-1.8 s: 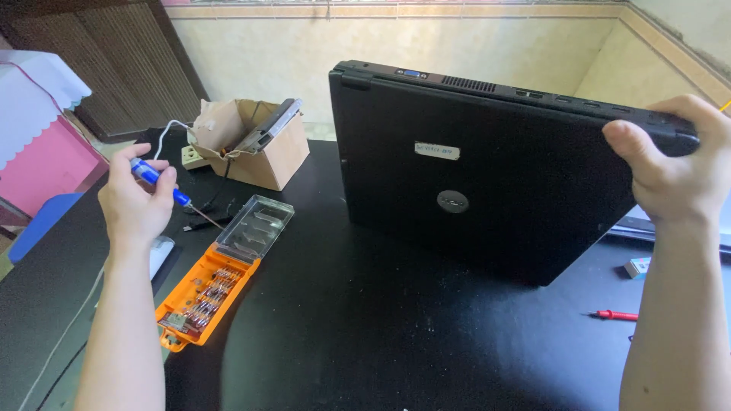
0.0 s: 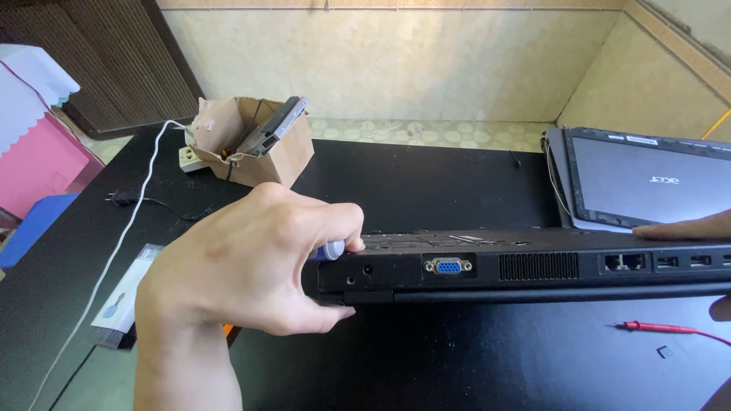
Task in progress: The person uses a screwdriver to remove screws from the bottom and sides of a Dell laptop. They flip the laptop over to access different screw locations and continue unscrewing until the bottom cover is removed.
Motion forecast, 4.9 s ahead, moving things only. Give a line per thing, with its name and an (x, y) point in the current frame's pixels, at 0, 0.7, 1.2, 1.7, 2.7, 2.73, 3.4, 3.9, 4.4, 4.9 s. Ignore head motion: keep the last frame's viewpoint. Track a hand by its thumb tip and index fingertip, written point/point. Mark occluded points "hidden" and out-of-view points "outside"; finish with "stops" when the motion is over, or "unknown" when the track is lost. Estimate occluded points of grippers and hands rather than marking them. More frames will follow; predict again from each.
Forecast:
black Dell laptop: (531, 265) (534, 275) (474, 313) (475, 322) (463, 306) (462, 304) (496, 283) (468, 277) (425, 258) (428, 260)
blue-handled screwdriver: (329, 250) (323, 245) (344, 319) (343, 275) (341, 211) (341, 209) (316, 216) (322, 215) (333, 188) (348, 185)
left hand: (341, 319)/(339, 263) (337, 320)/(337, 264) (310, 370)/(364, 328) (320, 403)/(380, 353) (380, 192)/(354, 222) (380, 191)/(354, 221) (369, 165)/(335, 193) (371, 180)/(347, 206) (365, 193)/(342, 180) (368, 189)/(350, 171)

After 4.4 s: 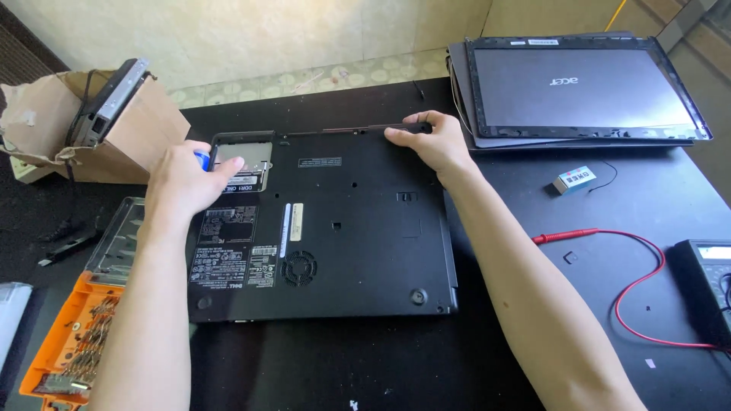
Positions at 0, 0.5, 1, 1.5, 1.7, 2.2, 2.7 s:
blue-handled screwdriver: (200, 166) (206, 159) (453, 276) (464, 285) (463, 290) (490, 295) (492, 282)
left hand: (240, 163)/(213, 153) (230, 159)/(208, 141) (471, 298)/(471, 254) (472, 298)/(481, 266) (460, 308)/(492, 269) (497, 295)/(517, 255) (491, 291)/(529, 256)
right hand: (387, 136)/(405, 123) (363, 139)/(367, 120) (342, 165)/(365, 133) (341, 164)/(364, 132) (340, 164)/(363, 132) (339, 159)/(364, 131) (341, 157)/(374, 129)

